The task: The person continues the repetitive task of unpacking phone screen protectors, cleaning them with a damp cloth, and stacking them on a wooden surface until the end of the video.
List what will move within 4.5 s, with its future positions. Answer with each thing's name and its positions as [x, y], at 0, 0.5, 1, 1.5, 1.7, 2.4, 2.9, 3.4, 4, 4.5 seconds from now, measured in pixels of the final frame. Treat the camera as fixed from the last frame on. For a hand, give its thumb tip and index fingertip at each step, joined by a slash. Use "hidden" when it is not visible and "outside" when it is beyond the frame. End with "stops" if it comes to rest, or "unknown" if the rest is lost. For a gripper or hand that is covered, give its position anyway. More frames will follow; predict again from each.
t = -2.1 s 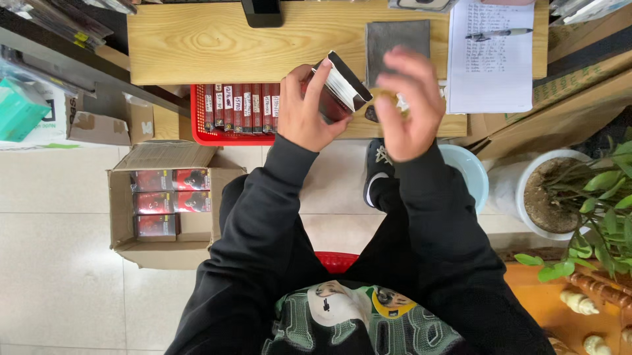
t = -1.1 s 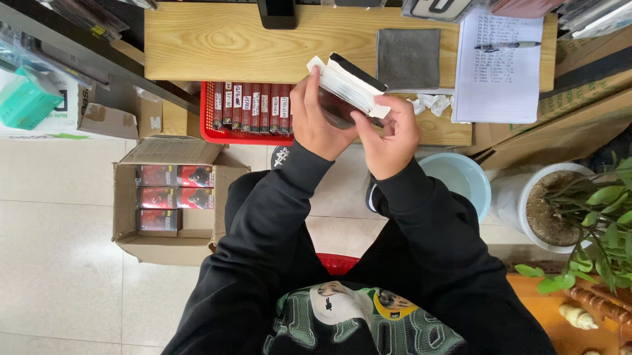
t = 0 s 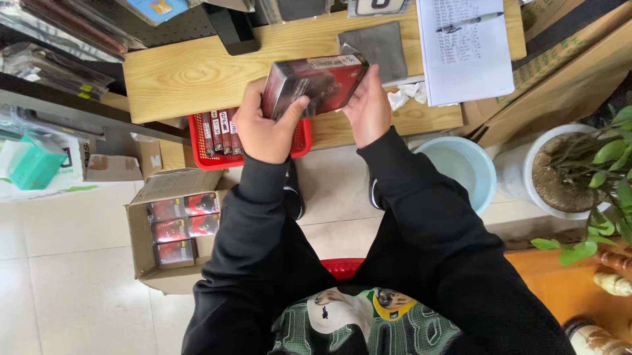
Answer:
red and black gorilla-print box: [316, 85] [328, 54] [260, 89] [278, 80] [275, 80] [262, 69] stops
stack of white-sleeved screen protectors: hidden [367, 79] [392, 49] [370, 66] [364, 69] [348, 98] [311, 94] [282, 89] [319, 59] [316, 49]
left hand: [303, 103]/[280, 94] [278, 44]/[258, 44] [239, 116]/[231, 120] [291, 104]/[286, 105] [291, 103]/[285, 104] [296, 101]/[260, 97] [329, 127]/[292, 81] [315, 112]/[264, 77] [340, 64]/[298, 31] [327, 61]/[286, 28]
right hand: [378, 71]/[347, 65] [361, 72]/[353, 65] [418, 52]/[424, 49] [397, 64]/[406, 63] [392, 67]/[401, 67] [360, 90]/[373, 83] [342, 70]/[349, 41] [355, 70]/[365, 46] [339, 71]/[337, 55] [334, 61]/[333, 50]

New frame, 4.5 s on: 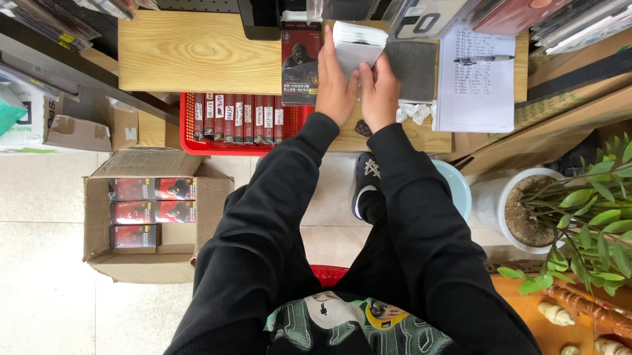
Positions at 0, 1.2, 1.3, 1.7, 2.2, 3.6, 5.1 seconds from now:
stack of white-sleeved screen protectors: [357, 51] [352, 65] [351, 62] [351, 64] [352, 63] [358, 61] [358, 61]
white paper sleeve: hidden hidden hidden hidden hidden [325, 134] [387, 209]
left hand: [358, 65]/[326, 22] [365, 109]/[332, 88] [365, 109]/[331, 90] [360, 111]/[330, 91] [361, 112]/[329, 95] [283, 122]/[360, 128] [376, 183]/[418, 217]
right hand: [365, 66]/[364, 55] [345, 77]/[350, 87] [345, 80]/[360, 89] [349, 90]/[370, 90] [353, 87]/[371, 94] [324, 170]/[323, 178] [513, 100]/[488, 66]

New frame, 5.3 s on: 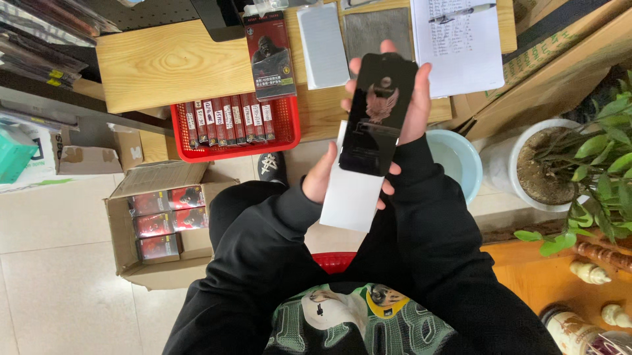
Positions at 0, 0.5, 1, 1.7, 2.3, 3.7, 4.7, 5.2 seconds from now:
white paper sleeve: [353, 189] [330, 209] [324, 200] [296, 181] [252, 145] [240, 95] [310, 132] [279, 184]
black screen protector with eagle logo: [378, 114] [336, 156] [329, 146] [311, 138] [272, 121] [274, 122] [323, 153] [286, 120]
left hand: [332, 148]/[393, 156] [305, 132]/[357, 130] [305, 134]/[344, 124] [285, 118]/[326, 102] [235, 104]/[287, 88] [244, 103]/[288, 90] [313, 126]/[337, 120] [254, 104]/[308, 102]
right hand: [428, 72]/[383, 50] [370, 101]/[341, 85] [362, 103]/[333, 81] [319, 168]/[301, 124] [302, 209]/[275, 176] [288, 221]/[261, 188] [341, 151]/[323, 102] [294, 213]/[266, 178]

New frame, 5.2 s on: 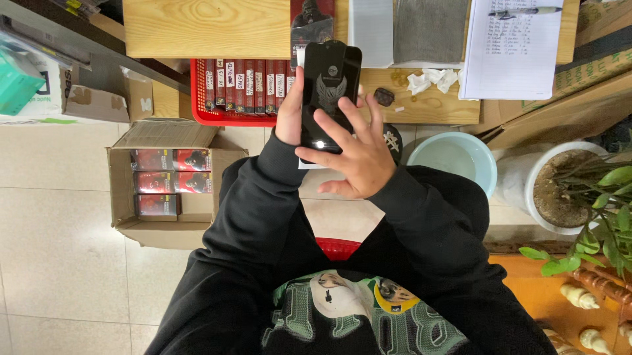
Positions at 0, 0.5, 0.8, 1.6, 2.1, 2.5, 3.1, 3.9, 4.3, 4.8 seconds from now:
white paper sleeve: [308, 164] [348, 91] [350, 93] [321, 76] [289, 55] [319, 105] [314, 139] [312, 144] [304, 109] [344, 131]
black screen protector with eagle logo: [329, 97] [353, 136] [359, 136] [351, 121] [322, 105] [280, 82] [301, 83] [299, 86] [321, 93] [360, 142]
left hand: [298, 73]/[355, 81] [344, 103]/[372, 96] [346, 106]/[380, 104] [324, 88]/[358, 88] [289, 73]/[347, 68] [239, 59]/[284, 32] [253, 62]/[279, 38] [254, 60]/[280, 36] [288, 65]/[301, 38] [353, 111]/[371, 72]
right hand: [321, 196]/[297, 155] [366, 152]/[349, 98] [381, 140]/[370, 84] [390, 129]/[387, 72] [360, 153]/[350, 101] [345, 184]/[325, 136] [331, 180]/[324, 144] [347, 174]/[341, 136] [335, 194]/[321, 154] [371, 159]/[349, 122]

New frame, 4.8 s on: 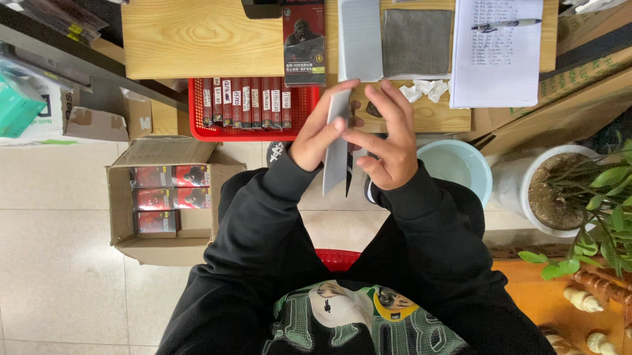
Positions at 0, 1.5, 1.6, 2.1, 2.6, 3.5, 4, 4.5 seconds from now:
white paper sleeve: [336, 143] [326, 124] [330, 125] [334, 130] stops
black screen protector with eagle logo: [352, 153] [398, 134] [395, 140] [391, 133] [390, 131] [387, 129] [397, 137] [389, 138]
left hand: [343, 124]/[360, 86] [334, 118]/[337, 91] [336, 120]/[342, 96] [341, 128]/[364, 100] [338, 127]/[350, 85] [345, 125]/[358, 90] [339, 123]/[363, 110] [342, 122]/[353, 88]
right hand: [362, 169]/[340, 134] [449, 107]/[403, 70] [446, 117]/[399, 79] [438, 99]/[394, 73] [437, 91]/[395, 69] [431, 102]/[393, 72] [444, 95]/[401, 75] [435, 106]/[387, 80]

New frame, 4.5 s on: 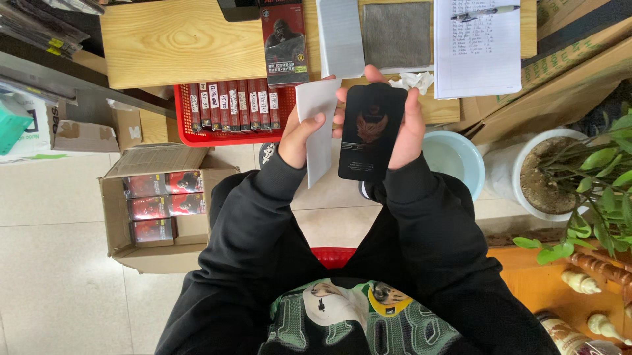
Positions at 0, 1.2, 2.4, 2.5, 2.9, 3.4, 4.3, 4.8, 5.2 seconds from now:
white paper sleeve: [318, 130] [321, 128] [327, 189] [331, 189] [330, 190] [330, 189] [330, 192] [330, 193] [332, 205]
black screen protector with eagle logo: [372, 132] [371, 121] [337, 126] [337, 126] [340, 127] [341, 130] [340, 136] [340, 130] [355, 148]
left hand: [324, 119]/[335, 85] [334, 119]/[335, 88] [306, 105]/[360, 105] [304, 107]/[362, 107] [307, 110]/[355, 113] [312, 123]/[351, 113] [307, 116]/[361, 123] [309, 105]/[366, 120] [329, 119]/[378, 129]
right hand: [415, 97]/[367, 74] [414, 82]/[372, 63] [370, 106]/[369, 73] [369, 103]/[366, 72] [372, 111]/[374, 76] [377, 118]/[380, 83] [377, 127]/[380, 92] [378, 112]/[376, 79] [399, 110]/[355, 79]

